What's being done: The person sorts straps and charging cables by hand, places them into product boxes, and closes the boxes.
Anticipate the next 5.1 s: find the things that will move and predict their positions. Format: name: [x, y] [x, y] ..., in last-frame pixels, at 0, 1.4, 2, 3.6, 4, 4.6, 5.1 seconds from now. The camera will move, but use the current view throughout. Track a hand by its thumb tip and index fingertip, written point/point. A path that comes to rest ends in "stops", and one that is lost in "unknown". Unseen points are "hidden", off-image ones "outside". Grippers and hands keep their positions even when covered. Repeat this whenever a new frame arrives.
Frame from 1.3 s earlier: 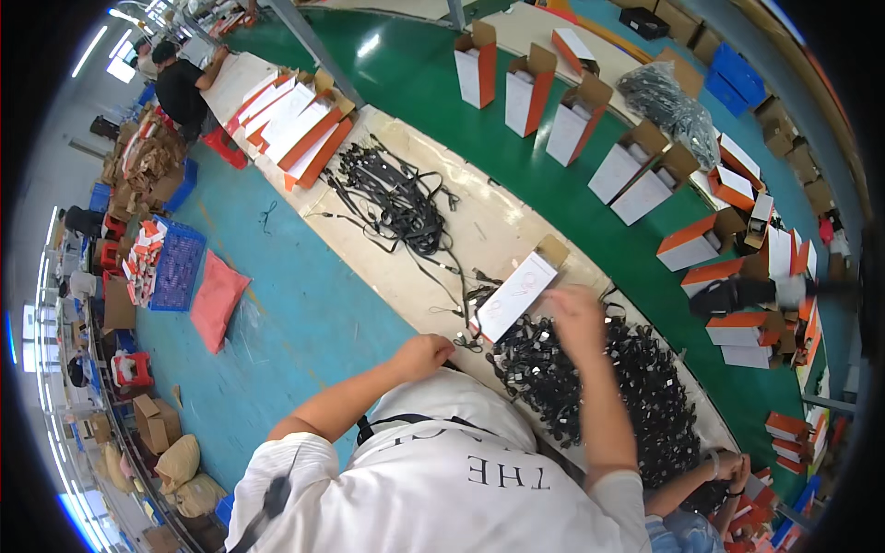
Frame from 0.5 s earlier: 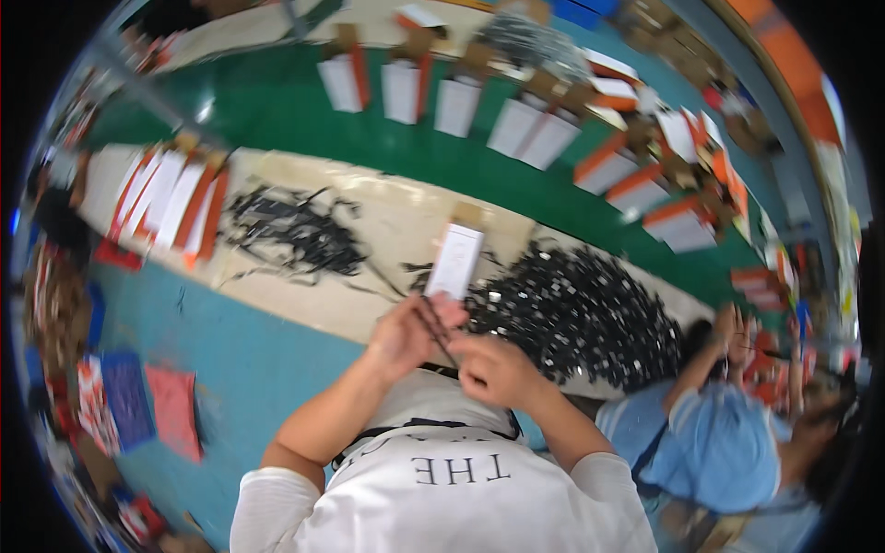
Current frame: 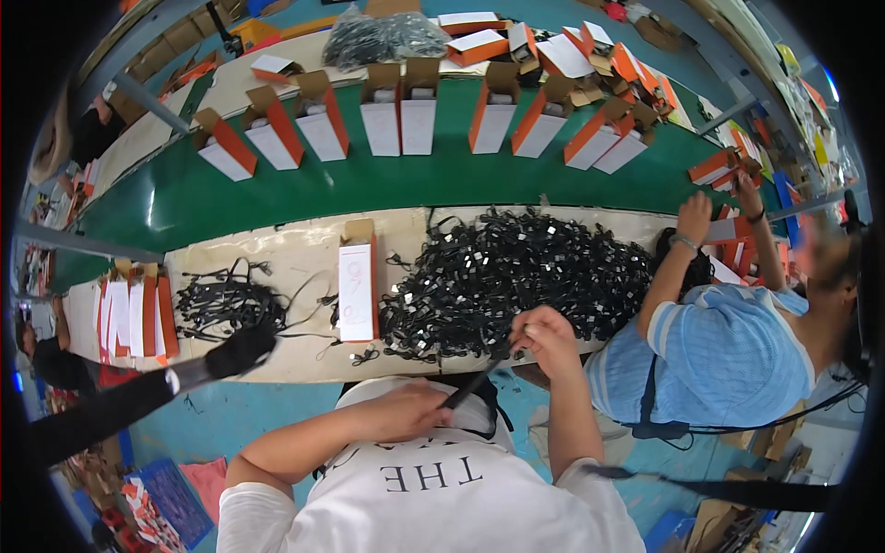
black strap: [470, 384] [472, 262] [467, 244] [611, 126] hidden hidden hidden
black strap: hidden hidden hidden hidden hidden [287, 328] [308, 341]
coiled black charging cable: hidden [500, 283] [466, 263] [610, 127] hidden hidden hidden
left hand: [448, 414]/[444, 414] [452, 249]/[447, 239] [460, 242]/[461, 240] [444, 271]/[440, 236] [389, 319]/[387, 300] [330, 383]/[342, 379] [342, 365]/[339, 353]
right hand: [535, 322]/[534, 321] [507, 293]/[500, 281] [477, 283]/[472, 277] [602, 141]/[601, 140] [550, 165]/[543, 152] [307, 336]/[307, 329] [332, 352]/[328, 361]

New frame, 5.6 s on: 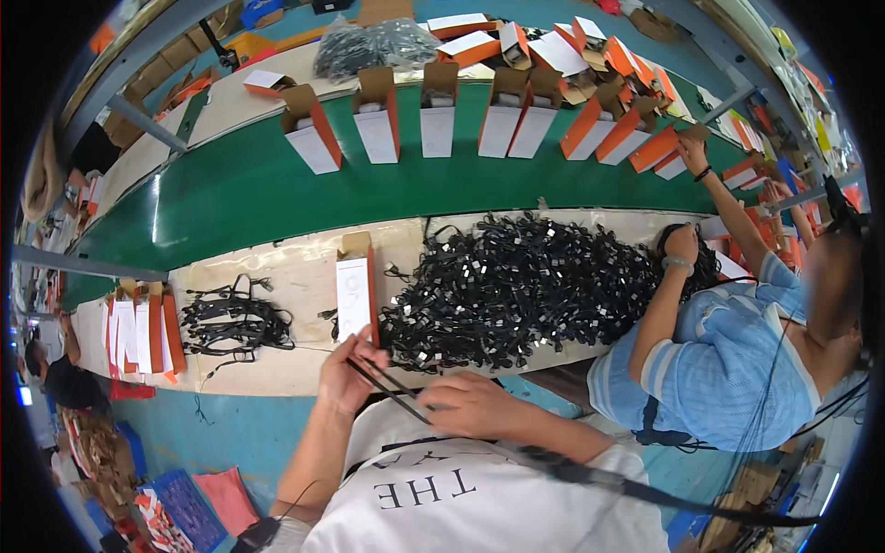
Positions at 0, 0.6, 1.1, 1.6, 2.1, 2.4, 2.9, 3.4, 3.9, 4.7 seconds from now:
black strap: [389, 388] [419, 368] [463, 306] [435, 271] [439, 308] [483, 237] [581, 108] hidden hidden hidden
black strap: hidden hidden hidden hidden hidden hidden hidden hidden [281, 345] [328, 345]
coiled black charging cable: hidden [547, 239] [476, 301] [447, 282] [442, 307] [487, 238] [581, 108] hidden hidden hidden
left hand: [349, 333]/[369, 328] [422, 381]/[417, 378] [455, 306]/[456, 313] [423, 267]/[421, 267] [446, 322]/[437, 321] [468, 260]/[470, 229] [433, 288]/[427, 249] [402, 339]/[393, 308] [352, 402]/[357, 399] [332, 336]/[360, 335]
right hand: [438, 427]/[435, 419] [542, 246]/[544, 237] [484, 309]/[480, 303] [451, 311]/[435, 300] [453, 316]/[447, 310] [483, 246]/[474, 225] [578, 111]/[585, 106] [603, 118]/[601, 108] [302, 348]/[302, 343] [415, 372]/[413, 366]

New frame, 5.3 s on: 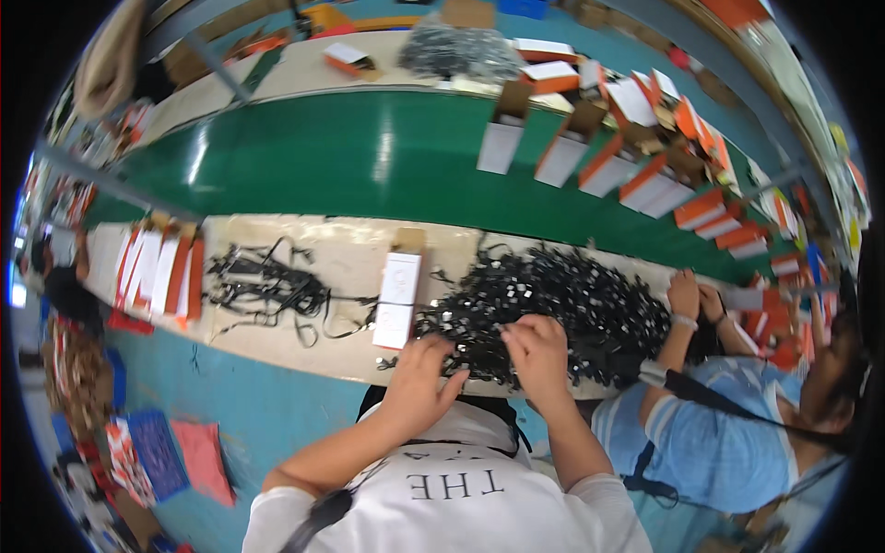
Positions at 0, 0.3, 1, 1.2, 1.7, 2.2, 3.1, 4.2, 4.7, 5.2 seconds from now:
black strap: [463, 336] [472, 389] [465, 358] [499, 215] [553, 253] [480, 285] [545, 261] hidden hidden hidden
black strap: hidden hidden hidden [397, 177] [423, 196] stops
black strap: hidden hidden hidden hidden hidden hidden hidden hidden [339, 318] [384, 369]
coiled black charging cable: hidden hidden [588, 274] [605, 271] [561, 252] [482, 289] [549, 261] hidden hidden hidden
left hand: [468, 372]/[456, 346] [466, 335]/[490, 345] [465, 372]/[448, 382] [487, 214]/[461, 219] [562, 274]/[544, 287] [486, 258]/[476, 242] [538, 277]/[551, 258] [434, 337]/[439, 319] [369, 377]/[384, 378] [343, 309]/[358, 304]
right hand: [501, 342]/[500, 336] [499, 429]/[499, 422] [585, 281]/[589, 274] [596, 272]/[599, 262] [565, 270]/[572, 252] [505, 312]/[502, 293] [551, 266]/[544, 250] [608, 187]/[607, 178] [344, 300]/[342, 297] [429, 411]/[430, 403]

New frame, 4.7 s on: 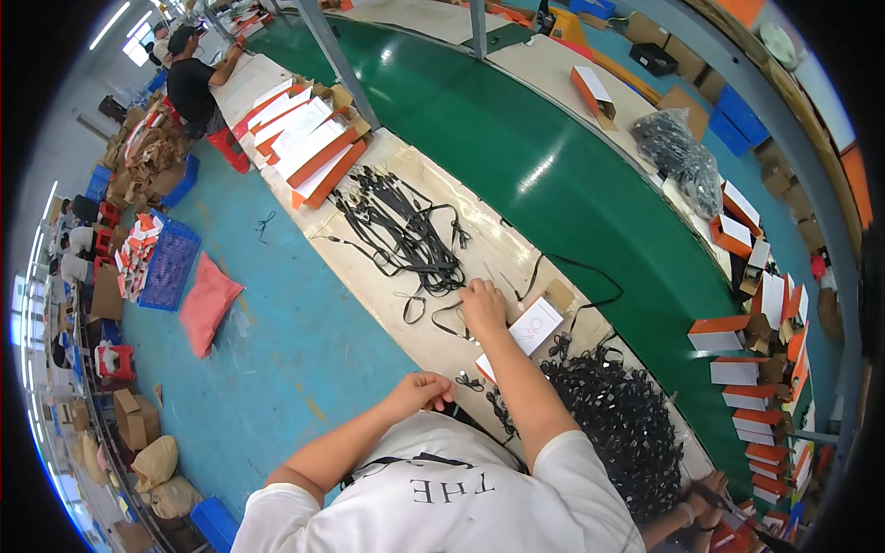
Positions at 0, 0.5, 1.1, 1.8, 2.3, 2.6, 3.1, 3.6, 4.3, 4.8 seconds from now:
black strap: [449, 311] [474, 392] [552, 469] [533, 433] [554, 391] [489, 397] [312, 297] [308, 299] [388, 248] [428, 288]
coiled black charging cable: hidden hidden hidden hidden [653, 403] [494, 394] [323, 303] [312, 300] [390, 247] [434, 289]
left hand: [444, 382]/[453, 390] [470, 314]/[485, 320] [538, 478]/[530, 483] [550, 416]/[550, 427] [555, 391]/[554, 399] [495, 408]/[503, 416] [318, 294]/[322, 285] [306, 306]/[316, 303] [363, 256]/[375, 241] [417, 273]/[422, 269]
right hand: [465, 300]/[464, 296] [489, 452]/[495, 447] [652, 441]/[652, 439] [596, 421]/[596, 414] [639, 411]/[641, 409] [495, 402]/[487, 375] [324, 303]/[321, 290] [316, 294]/[315, 286] [402, 247]/[401, 248] [440, 299]/[439, 284]

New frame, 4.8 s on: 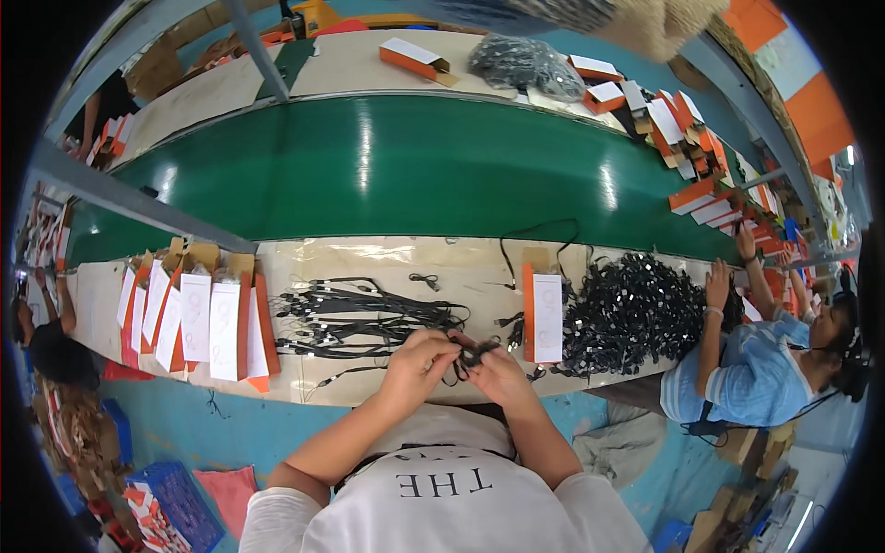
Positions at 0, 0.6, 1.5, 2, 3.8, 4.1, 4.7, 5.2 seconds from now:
white and orange product box marked OK: [543, 314] [542, 319] [498, 351] [510, 314] [558, 145] stops
black strap: [542, 225] [542, 225] [542, 225] [542, 225] [507, 326] [464, 377] [441, 362] [436, 362]
black strap: [470, 357] [617, 304] [576, 364] hidden hidden hidden hidden hidden
coiled black charging cable: [476, 354] [619, 303] [579, 365] hidden hidden hidden hidden hidden
coiled black charging cable: hidden hidden hidden hidden hidden hidden [532, 310] [433, 363]
left hand: [449, 355]/[452, 348] [557, 312]/[521, 270] [499, 381]/[525, 336] [513, 349]/[526, 307] [501, 306]/[525, 325] [471, 326]/[484, 325] [431, 356]/[434, 352] [418, 370]/[429, 367]
right hand: [486, 355]/[473, 345] [622, 306]/[621, 297] [570, 365]/[581, 332] [521, 350]/[535, 326] [505, 370]/[495, 361] [555, 444]/[556, 442] [529, 317]/[527, 311] [434, 359]/[413, 355]

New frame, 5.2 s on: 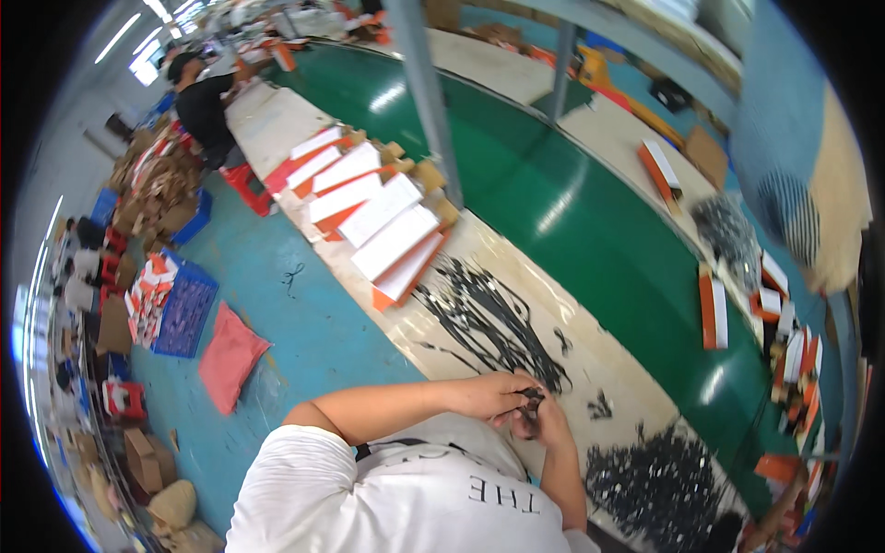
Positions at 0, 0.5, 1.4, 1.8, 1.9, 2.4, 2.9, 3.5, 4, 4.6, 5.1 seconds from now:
white and orange product box: [397, 245] [397, 245] [397, 245] [429, 247] [443, 278] [537, 359] [632, 340] [705, 309] [716, 335] stops
black strap: [530, 404] [504, 356] [481, 324] [541, 323] [543, 309] [562, 389] hidden hidden hidden hidden hidden
black strap: hidden hidden hidden hidden hidden [523, 414] [523, 414] [523, 414] [525, 417] [520, 435] [555, 426]
coiled black charging cable: [532, 401] [509, 349] [490, 327] [547, 325] [549, 313] [559, 389] hidden hidden hidden hidden hidden
left hand: [526, 396]/[532, 401] [511, 361]/[512, 354] [458, 310]/[458, 292] [418, 276]/[410, 234] [430, 299]/[427, 256] [503, 371]/[528, 348] [601, 362]/[623, 330] [441, 296]/[442, 274] [505, 415]/[514, 414] [538, 401]/[535, 419] [541, 439]/[534, 450]
right hand: [536, 399]/[524, 385] [511, 381]/[512, 383] [495, 332]/[497, 315] [546, 323]/[551, 310] [544, 311]/[549, 300] [536, 394]/[546, 371] [629, 360]/[648, 346] [703, 325]/[712, 313] [611, 399]/[614, 398] [503, 462]/[508, 457] [569, 453]/[572, 447]

